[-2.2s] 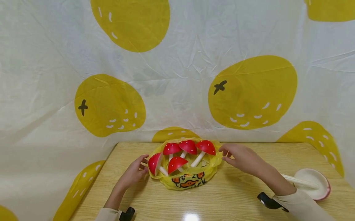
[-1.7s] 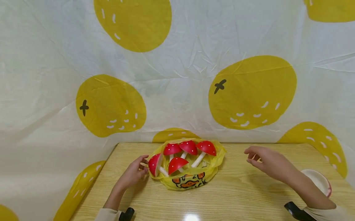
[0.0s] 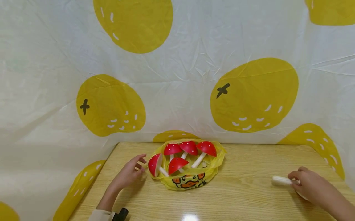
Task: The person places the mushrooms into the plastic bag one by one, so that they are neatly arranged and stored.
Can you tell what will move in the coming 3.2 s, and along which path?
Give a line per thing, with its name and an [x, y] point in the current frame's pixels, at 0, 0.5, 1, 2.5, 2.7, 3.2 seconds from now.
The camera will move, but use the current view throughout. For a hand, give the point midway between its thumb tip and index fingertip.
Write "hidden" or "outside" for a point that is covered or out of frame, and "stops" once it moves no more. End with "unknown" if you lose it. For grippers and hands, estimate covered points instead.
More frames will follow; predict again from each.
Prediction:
red toy mushroom with white stem: [304, 185] [304, 185] [300, 181] [236, 157] [224, 154] [204, 148]
left hand: [148, 163] [151, 157] stops
right hand: [295, 184] [296, 186] [294, 185] [244, 162] [232, 158] [211, 154]

